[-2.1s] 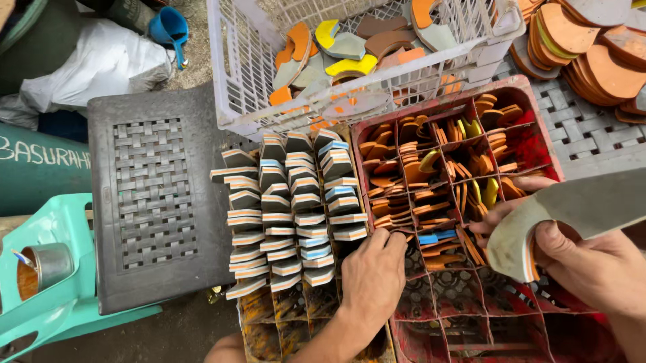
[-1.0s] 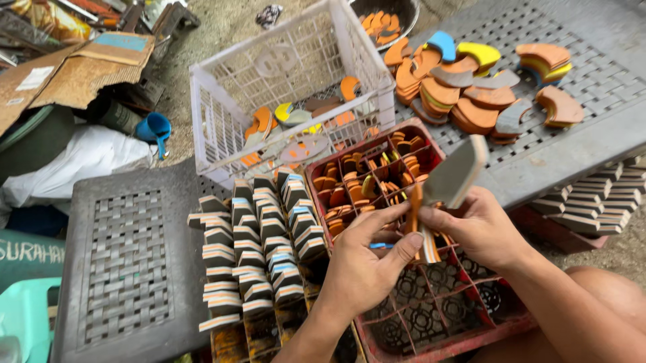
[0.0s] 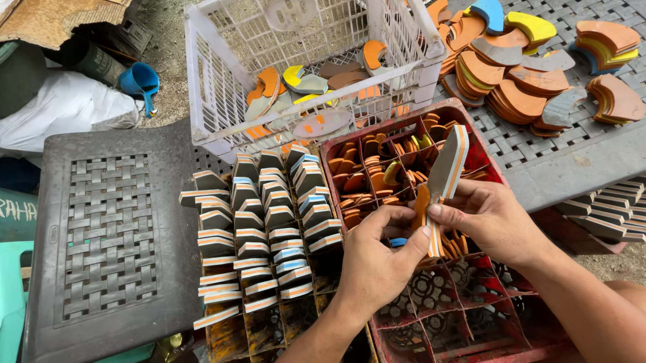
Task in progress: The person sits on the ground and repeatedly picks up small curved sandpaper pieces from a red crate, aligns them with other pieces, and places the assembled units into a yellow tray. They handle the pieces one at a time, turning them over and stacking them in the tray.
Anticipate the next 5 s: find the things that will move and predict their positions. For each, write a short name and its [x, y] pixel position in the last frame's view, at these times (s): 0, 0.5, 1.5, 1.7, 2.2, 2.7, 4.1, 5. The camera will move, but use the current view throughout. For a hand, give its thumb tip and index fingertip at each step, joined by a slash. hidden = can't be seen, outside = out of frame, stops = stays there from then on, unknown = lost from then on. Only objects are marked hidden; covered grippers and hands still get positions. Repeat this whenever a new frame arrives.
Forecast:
grey layered foam knife shape: [442, 187] [441, 190] [440, 192] [476, 196] [461, 193] [437, 182] [422, 188] [474, 195]
curved orange foam piece: [421, 210] [420, 214] [427, 216] [438, 216] [461, 242] [433, 223] [428, 212] [445, 230]
left hand: [429, 229]/[415, 217] [428, 233]/[417, 222] [434, 232]/[426, 218] [434, 227]/[421, 205] [457, 281]/[442, 239] [454, 255]/[436, 212] [421, 230]/[429, 207] [434, 251]/[448, 223]
right hand: [433, 210]/[422, 198] [433, 214]/[422, 203] [435, 212]/[424, 196] [451, 213]/[439, 188] [474, 223]/[429, 207] [445, 225]/[429, 205] [450, 232]/[447, 180] [451, 232]/[429, 212]

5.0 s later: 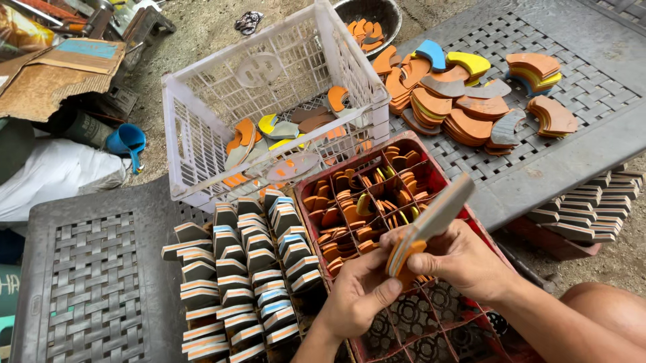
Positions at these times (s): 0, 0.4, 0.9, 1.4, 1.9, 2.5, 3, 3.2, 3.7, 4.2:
grey layered foam knife shape: [429, 224] [431, 231] [434, 255] [425, 250] [420, 249] [386, 287] [414, 279] [425, 280] [423, 272] [421, 279]
curved orange foam piece: [409, 260] [411, 265] [404, 289] [402, 283] [403, 285] hidden hidden hidden hidden hidden
left hand: [398, 281]/[410, 253] [412, 275]/[414, 260] [390, 267]/[426, 263] [385, 263]/[425, 272] [390, 261]/[427, 272] [356, 255]/[406, 249] [371, 246]/[431, 271] [378, 253]/[437, 270] [377, 248]/[445, 274] [372, 251]/[437, 255]
right hand: [414, 261]/[396, 244] [411, 264]/[396, 245] [415, 276]/[393, 250] [411, 263]/[393, 257] [406, 264]/[390, 249] [388, 323]/[382, 275] [408, 254]/[405, 260] [435, 259]/[413, 256] [444, 259]/[419, 260] [431, 288]/[417, 264]

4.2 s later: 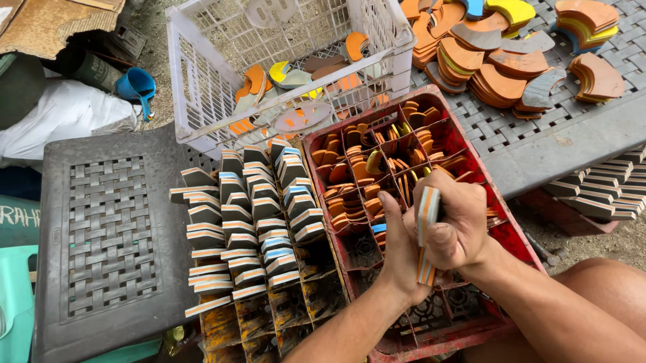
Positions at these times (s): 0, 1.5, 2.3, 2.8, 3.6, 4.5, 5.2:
grey layered foam knife shape: [427, 230] [438, 201] [446, 163] [432, 167] [398, 209] [317, 74] [317, 74]
curved orange foam piece: hidden [428, 216] [429, 205] [417, 206] [408, 264] hidden hidden
left hand: [378, 201]/[447, 211] [443, 230]/[460, 220] [457, 231]/[443, 220] [444, 240]/[433, 246] [387, 227]/[392, 248] outside [202, 317]/[191, 315]
right hand: [437, 232]/[425, 213] [437, 215]/[416, 190] [446, 176]/[432, 171] [422, 219]/[404, 214] [430, 253]/[456, 260] [398, 97]/[438, 95] [432, 241]/[427, 232]

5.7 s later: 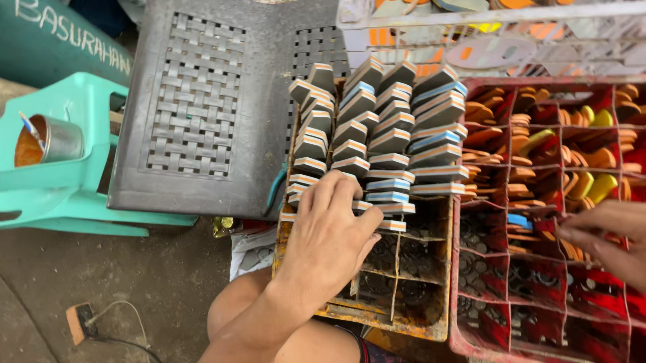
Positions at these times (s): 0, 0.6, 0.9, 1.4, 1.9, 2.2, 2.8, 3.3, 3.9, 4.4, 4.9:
grey layered foam knife shape: [389, 226] [389, 226] [389, 226] [389, 226] [389, 226] [374, 214] [417, 260] [549, 194] [520, 173] [490, 168] [490, 168]
left hand: [375, 239]/[375, 218] [359, 216]/[367, 210] [359, 215]/[364, 204] [349, 214]/[358, 207] [371, 216]/[364, 200] [366, 220]/[362, 212] [417, 254]/[415, 232] [564, 196]/[571, 189] [533, 197]/[540, 143] [516, 176]/[510, 119] [513, 180]/[504, 124]
right hand: [563, 238]/[556, 226] [527, 221]/[524, 209] [518, 239]/[514, 226] [532, 244]/[528, 235] [522, 253]/[517, 239] [524, 265]/[521, 252] [517, 268]/[502, 242] [556, 213]/[561, 194] [558, 187]/[538, 174] [527, 207]/[509, 193] [515, 218]/[508, 201]

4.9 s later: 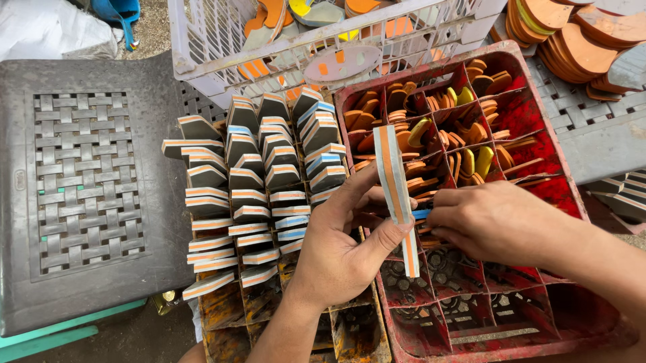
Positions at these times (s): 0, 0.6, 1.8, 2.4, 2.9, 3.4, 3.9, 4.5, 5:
grey layered foam knife shape: [398, 200] [415, 190] [442, 201] [443, 206] [444, 204] [442, 202] [440, 200] [469, 198] [431, 176]
curved orange foam piece: hidden [490, 215] [453, 246] [456, 247] [453, 247] [450, 246] [448, 240] [463, 224] [451, 221]
left hand: [407, 222]/[391, 160] [418, 216]/[424, 187] [440, 231]/[437, 187] [444, 232]/[440, 184] [442, 230]/[439, 184] [444, 230]/[442, 185] [437, 228]/[427, 177] [464, 252]/[465, 224] [443, 233]/[458, 215]
right hand: [440, 240]/[431, 223] [489, 176]/[488, 177] [460, 238]/[445, 200] [461, 239]/[448, 202] [461, 238]/[449, 202] [460, 237]/[445, 202] [456, 231]/[434, 199] [470, 228]/[460, 185] [452, 288]/[442, 173]

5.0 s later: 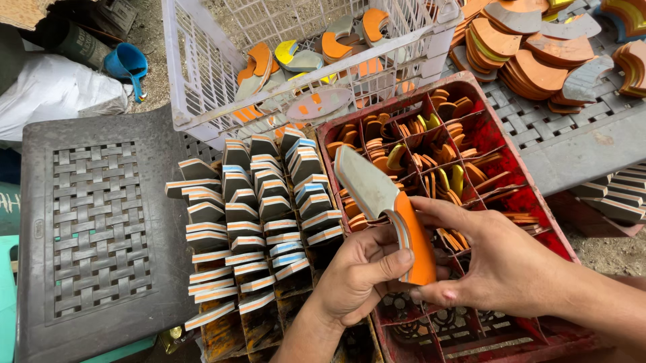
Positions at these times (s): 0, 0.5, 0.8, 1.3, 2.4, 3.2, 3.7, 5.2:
grey layered foam knife shape: [382, 202] [381, 203] [366, 199] [363, 210] [418, 210] [431, 201] [434, 203] [435, 194]
curved orange foam piece: [416, 239] [416, 240] [403, 228] [404, 233] [431, 265] [424, 251] [427, 256] hidden
left hand: [407, 250]/[425, 234] [405, 256]/[423, 242] [396, 243]/[417, 220] [398, 249]/[409, 220] [422, 277]/[443, 277] [447, 287]/[433, 230] [446, 295]/[425, 247] [404, 244]/[409, 222]
right hand: [421, 301]/[406, 197] [425, 302]/[407, 199] [415, 305]/[403, 199] [418, 298]/[399, 212] [455, 234]/[443, 231] [446, 241]/[458, 228] [444, 248]/[475, 237] [426, 217]/[412, 206]

